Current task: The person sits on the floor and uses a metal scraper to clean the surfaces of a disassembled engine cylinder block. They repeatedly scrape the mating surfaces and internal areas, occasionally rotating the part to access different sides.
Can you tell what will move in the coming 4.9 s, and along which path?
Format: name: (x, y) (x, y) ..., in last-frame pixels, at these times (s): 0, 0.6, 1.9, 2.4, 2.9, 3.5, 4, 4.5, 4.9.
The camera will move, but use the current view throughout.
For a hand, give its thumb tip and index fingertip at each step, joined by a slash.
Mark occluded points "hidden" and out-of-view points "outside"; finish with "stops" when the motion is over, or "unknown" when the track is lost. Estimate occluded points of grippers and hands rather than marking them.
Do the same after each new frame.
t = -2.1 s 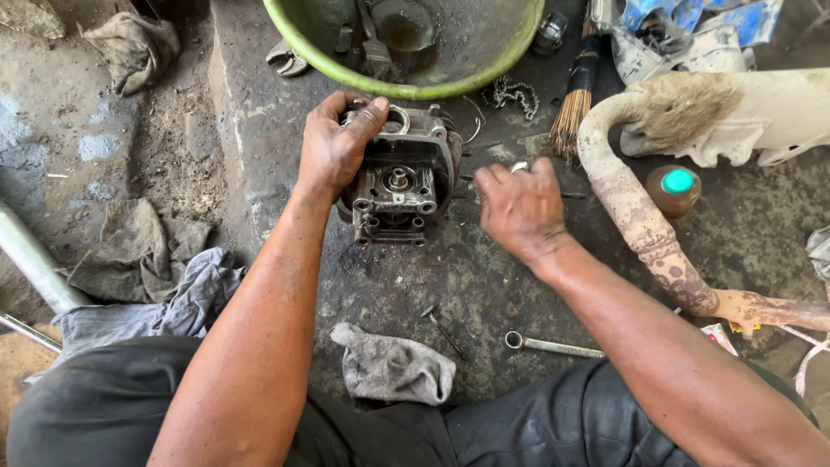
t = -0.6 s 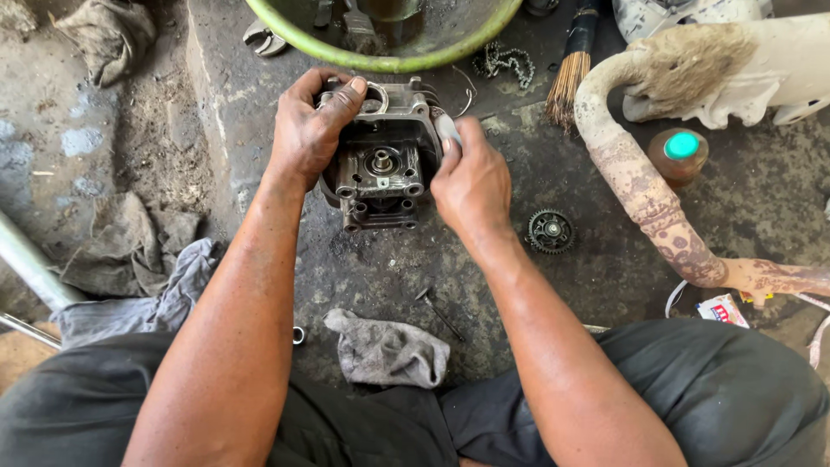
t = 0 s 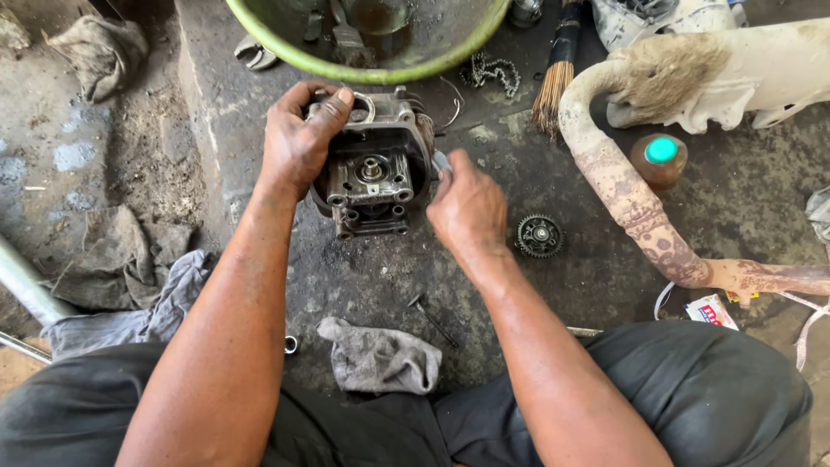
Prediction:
metal engine cylinder head: (371, 163) (372, 176) (371, 164) (366, 149) (372, 215) (393, 204) (391, 202) stops
flat metal scraper blade: (442, 163) (475, 154) (537, 144) (491, 158) (504, 122) (470, 131) stops
left hand: (346, 98)/(343, 100) (353, 115)/(347, 112) (349, 92)/(341, 108) (345, 63)/(332, 79) (378, 124)/(364, 157) (433, 230)/(414, 157) (419, 206)/(403, 163) (417, 206)/(401, 164) (413, 198)/(401, 162)
right hand: (448, 183)/(453, 175) (482, 149)/(470, 145) (500, 121)/(486, 123) (459, 147)/(459, 130) (482, 134)/(476, 142) (456, 167)/(460, 162) (456, 170)/(460, 167) stops

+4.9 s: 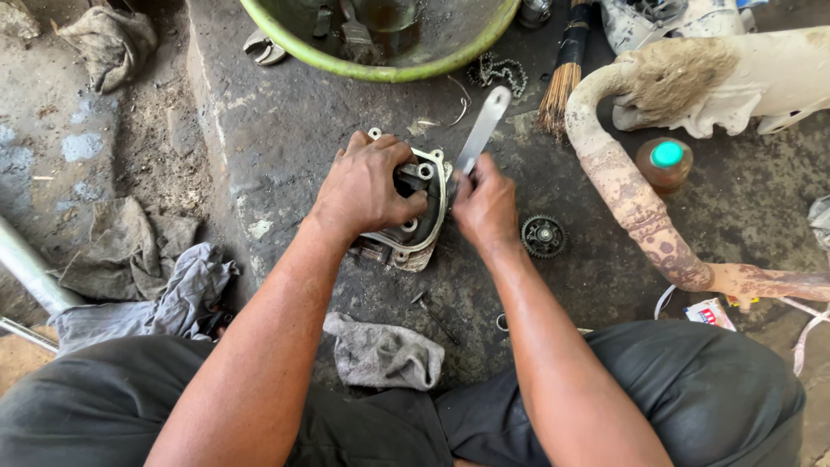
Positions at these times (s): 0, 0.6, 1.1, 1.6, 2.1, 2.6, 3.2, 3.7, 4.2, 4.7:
flat metal scraper blade: (479, 139) (474, 156) (513, 151) (472, 183) (467, 213) (453, 187) (455, 200) (455, 187) (453, 196) (451, 205)
right hand: (460, 176)/(466, 176) (467, 193)/(466, 187) (529, 140)/(522, 128) (480, 193)/(477, 183) (455, 203)/(453, 204) (458, 204)/(461, 198) (450, 188)/(447, 202) (465, 204)/(465, 196) (465, 216)/(464, 208) (467, 208)/(465, 207)

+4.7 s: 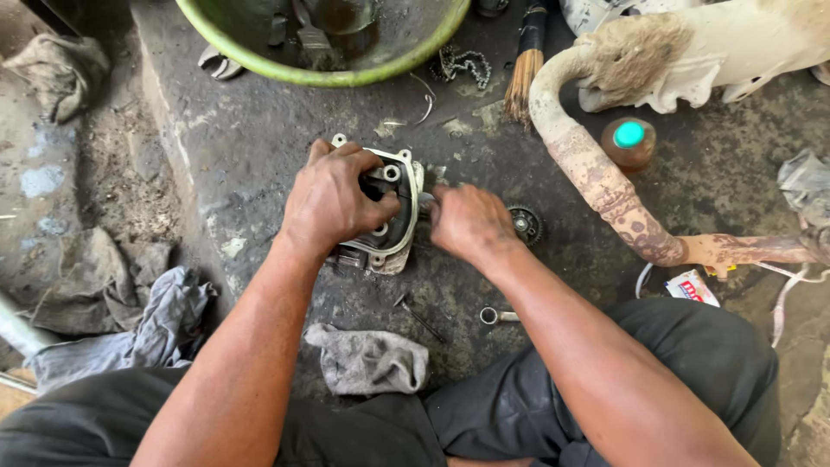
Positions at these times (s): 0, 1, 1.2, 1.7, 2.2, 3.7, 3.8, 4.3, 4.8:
metal engine cylinder head: (373, 208) (375, 201) (376, 197) (390, 180) (389, 180) (390, 183) (386, 187) (385, 183) (385, 179)
flat metal scraper blade: (428, 201) (446, 185) (441, 175) (453, 175) (445, 172) (447, 187) (443, 186) (446, 187) hidden
left hand: (387, 197)/(379, 163) (386, 259)/(396, 144) (381, 242)/(378, 153) (414, 202)/(377, 134) (418, 202)/(375, 134) (416, 200)/(374, 135) stops
right hand: (444, 203)/(443, 201) (452, 188)/(452, 173) (448, 177)/(450, 178) (460, 180)/(462, 164) (459, 176)/(453, 171) (452, 192)/(455, 180) (450, 188)/(452, 181) (449, 191)/(453, 180) (457, 203)/(457, 189)

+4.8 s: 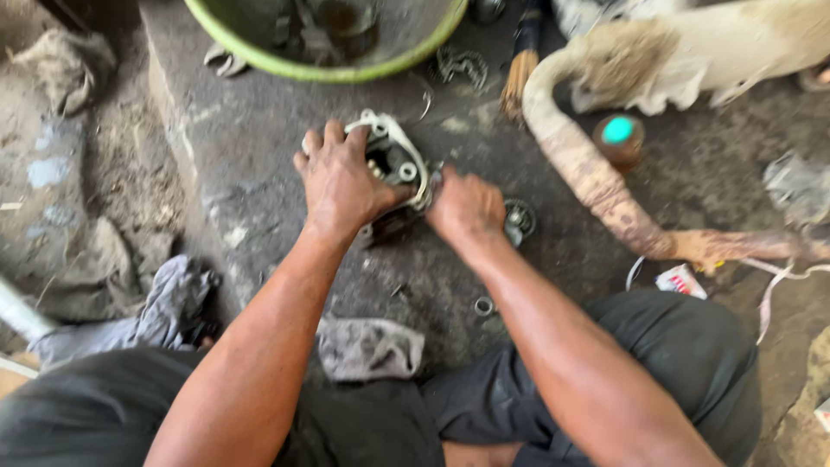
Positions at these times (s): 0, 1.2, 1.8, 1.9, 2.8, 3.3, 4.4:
flat metal scraper blade: hidden (475, 226) (438, 207) (439, 207) (434, 210) (431, 218) (433, 208)
left hand: (410, 193)/(366, 137) (407, 198)/(359, 135) (405, 198)/(366, 130) (405, 198)/(366, 130) (403, 199)/(368, 126) (396, 205)/(368, 123) (385, 218)/(375, 129)
right hand: (449, 202)/(449, 188) (446, 210)/(444, 219) (442, 215)/(456, 212) (443, 214)/(454, 207) (441, 207)/(454, 217) (443, 222)/(451, 223) (434, 220)/(444, 216)

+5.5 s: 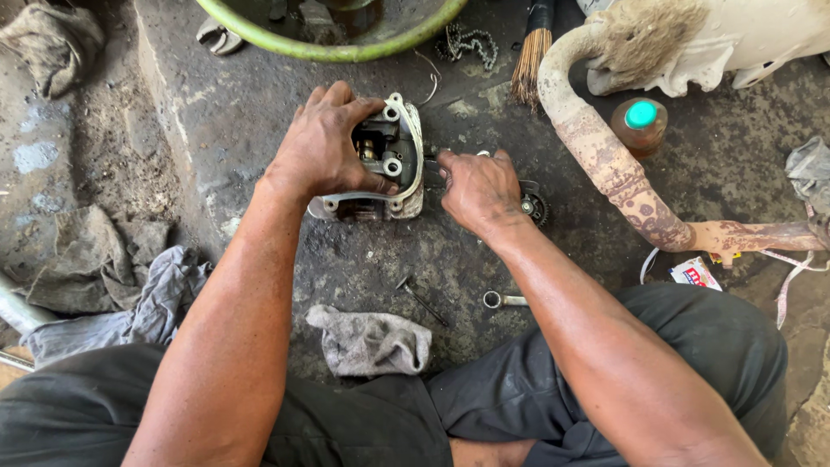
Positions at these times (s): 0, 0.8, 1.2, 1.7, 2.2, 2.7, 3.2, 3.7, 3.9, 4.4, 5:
metal engine cylinder head: (371, 161) (371, 161) (372, 162) (377, 152) (384, 151) (384, 153) (387, 149) (389, 146) stops
flat metal scraper blade: (481, 156) (432, 166) (472, 210) (482, 200) (485, 188) (485, 154) (513, 126) (471, 143) (501, 113) (475, 133) (500, 113)
left hand: (390, 197)/(378, 103) (390, 193)/(375, 103) (390, 195)/(373, 106) (404, 177)/(372, 96) (419, 167)/(372, 94) (423, 167)/(371, 97) (424, 164)/(373, 97) stops
right hand: (458, 176)/(442, 166) (442, 173)/(445, 165) (440, 201)/(438, 204) (443, 194)/(452, 186) (461, 168)/(484, 135) (496, 156)/(497, 118) (549, 74)/(528, 74) (555, 81)/(505, 107) (533, 77)/(492, 99) (547, 77)/(507, 103) (526, 77)/(494, 96)

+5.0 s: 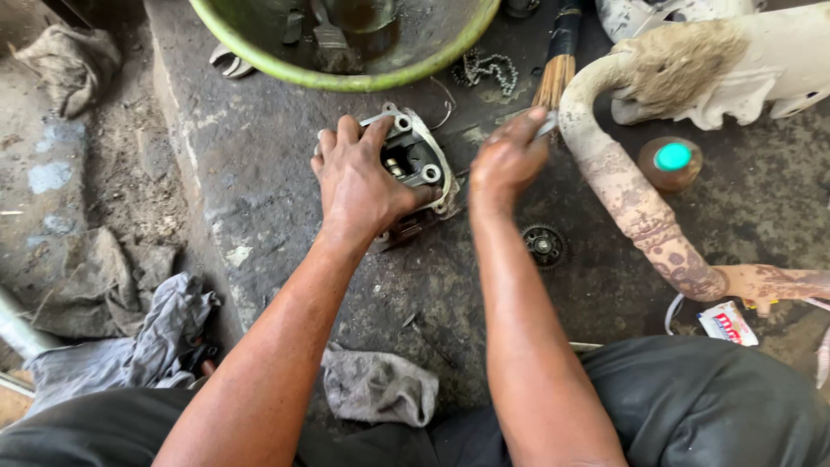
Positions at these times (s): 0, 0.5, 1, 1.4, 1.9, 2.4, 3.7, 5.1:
flat metal scraper blade: (521, 143) (522, 140) (528, 155) (496, 182) (521, 168) (535, 165) (490, 168) (505, 143)
right hand: (552, 106)/(516, 125) (544, 110)/(511, 131) (572, 121)/(526, 148) (562, 143)/(519, 168) (538, 130)/(509, 159) (578, 124)/(533, 154) (550, 119)/(509, 152) (521, 94)/(488, 133)

